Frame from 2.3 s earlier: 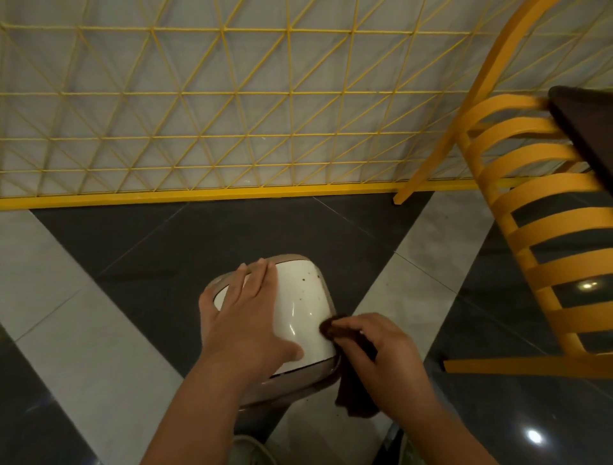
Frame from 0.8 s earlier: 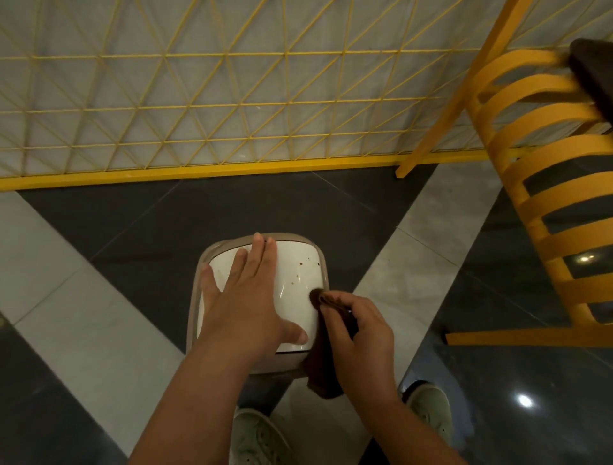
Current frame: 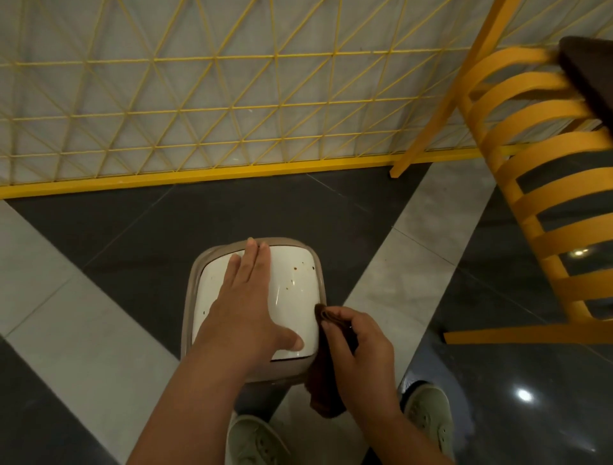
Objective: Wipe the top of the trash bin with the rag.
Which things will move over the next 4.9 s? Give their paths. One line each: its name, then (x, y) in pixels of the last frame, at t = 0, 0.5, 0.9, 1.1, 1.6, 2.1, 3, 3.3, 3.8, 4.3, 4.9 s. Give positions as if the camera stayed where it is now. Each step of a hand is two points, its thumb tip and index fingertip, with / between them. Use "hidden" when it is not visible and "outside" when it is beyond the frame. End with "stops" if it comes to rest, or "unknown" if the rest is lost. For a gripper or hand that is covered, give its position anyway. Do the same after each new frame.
dark brown rag: (327, 369) (324, 384) (304, 356) (303, 347) (296, 366) (291, 383) (295, 358) (278, 344) (288, 374) (292, 411) (293, 371)
beige trash bin with white swing lid: (257, 305) (253, 310) (245, 310) (242, 309) (242, 309) (239, 310) (233, 311) (235, 311) (237, 311) stops
left hand: (305, 334)/(258, 232) (281, 341)/(249, 234) (276, 339)/(245, 247) (268, 343)/(246, 246) (272, 343)/(246, 246) stops
right hand: (324, 320)/(319, 310) (316, 337)/(311, 326) (300, 309)/(297, 295) (309, 303)/(308, 293) (303, 318)/(302, 313) (297, 329)/(293, 323) (286, 313)/(275, 300) (268, 316)/(257, 302) (288, 338)/(277, 327) (292, 372)/(283, 363) (297, 324)/(294, 316)

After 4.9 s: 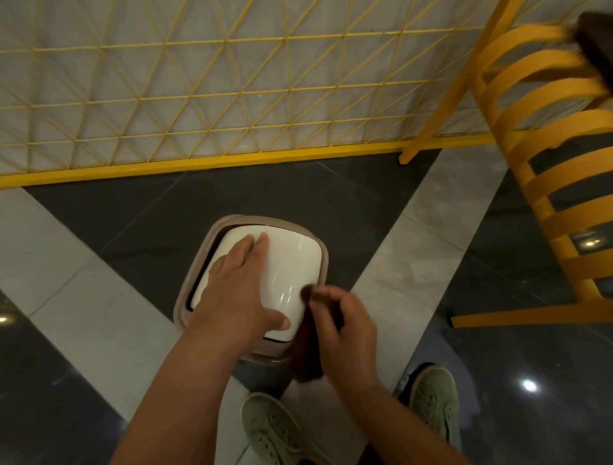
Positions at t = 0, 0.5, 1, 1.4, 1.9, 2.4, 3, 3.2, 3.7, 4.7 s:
dark brown rag: (306, 343) (294, 354) (295, 349) (302, 344) (326, 289) (329, 289) (333, 362) (311, 327) (309, 298) (322, 335)
beige trash bin with white swing lid: (256, 285) (254, 283) (253, 283) (253, 283) (250, 278) (244, 281) (260, 271) (260, 271) (268, 267) (282, 268)
left hand: (289, 314)/(260, 225) (286, 314)/(261, 224) (285, 313)/(260, 224) (287, 312)/(260, 223) (281, 311)/(265, 221) (260, 319)/(212, 293) (276, 282)/(218, 230) (290, 293)/(218, 228) (285, 302)/(235, 222) (265, 259)/(232, 221)
right hand: (310, 301)/(307, 292) (300, 312)/(295, 305) (303, 308)/(297, 300) (305, 302)/(298, 299) (311, 241)/(306, 241) (310, 240)/(303, 238) (321, 314)/(310, 307) (296, 290)/(281, 280) (292, 266)/(283, 258) (316, 298)/(307, 287)

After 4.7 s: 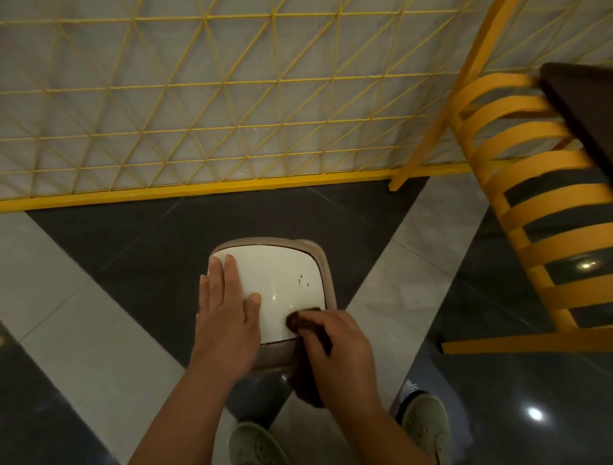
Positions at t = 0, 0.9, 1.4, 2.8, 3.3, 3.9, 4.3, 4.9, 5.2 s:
dark brown rag: (304, 364) (291, 361) (296, 334) (303, 345) (303, 357) (332, 301) (242, 305) (364, 314) (359, 311)
beige trash bin with white swing lid: (268, 297) (266, 298) (265, 296) (274, 286) (280, 287) (269, 291) (276, 283) (270, 285) (271, 292)
left hand: (252, 288)/(222, 251) (251, 288)/(222, 250) (251, 288)/(222, 250) (273, 314)/(228, 249) (270, 315)/(238, 243) (264, 331)/(207, 267) (248, 311)/(213, 269) (246, 303)/(199, 245) (250, 293)/(213, 235)
right hand: (299, 328)/(290, 316) (281, 314)/(273, 304) (291, 286)/(286, 277) (298, 301)/(291, 291) (306, 325)/(299, 316) (336, 268)/(330, 255) (246, 331)/(239, 310) (346, 270)/(337, 269) (350, 268)/(344, 258)

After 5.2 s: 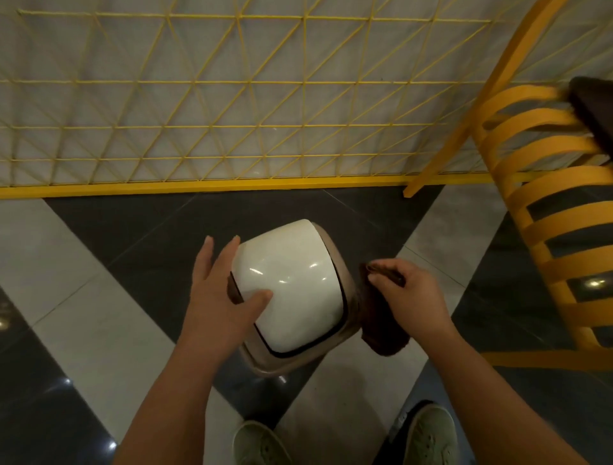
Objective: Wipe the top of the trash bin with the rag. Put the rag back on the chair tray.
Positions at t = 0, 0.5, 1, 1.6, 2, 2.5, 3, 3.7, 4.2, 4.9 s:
dark brown rag: (379, 316) (359, 312) (366, 319) (368, 336) (347, 377) (269, 406) (374, 369) (384, 308) (395, 279) (422, 269)
beige trash bin with white swing lid: (292, 292) (302, 294) (305, 294) (306, 295) (305, 299) (306, 300) (314, 297) (310, 288) (328, 257) (318, 238)
left hand: (272, 292)/(237, 232) (310, 290)/(283, 230) (309, 289)/(286, 231) (312, 287)/(287, 233) (312, 289)/(284, 237) (313, 289)/(281, 240) (322, 285)/(284, 236) (237, 283)/(259, 285) (267, 250)/(280, 254) (404, 232)/(398, 230)
right hand: (371, 272)/(366, 262) (361, 287)/(354, 271) (366, 282)/(359, 272) (370, 293)/(364, 284) (365, 340)/(367, 333) (268, 383)/(267, 369) (380, 346)/(376, 332) (382, 271)/(379, 263) (398, 243)/(394, 234) (440, 229)/(421, 210)

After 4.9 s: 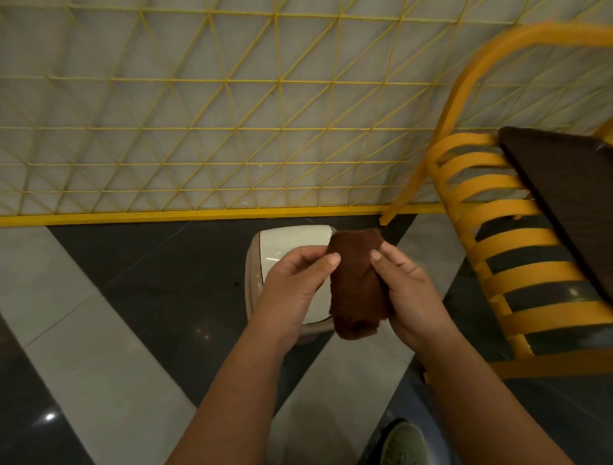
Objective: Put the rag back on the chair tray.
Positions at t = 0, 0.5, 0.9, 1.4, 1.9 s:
dark brown rag: (357, 283) (372, 254) (451, 218) (595, 195) (605, 210)
left hand: (340, 253)/(339, 252) (358, 220)/(364, 226) (440, 167)/(432, 178) (574, 166)/(598, 152) (576, 201)/(581, 197)
right hand: (372, 251)/(358, 236) (387, 233)/(373, 222) (493, 192)/(478, 199) outside (608, 226)/outside

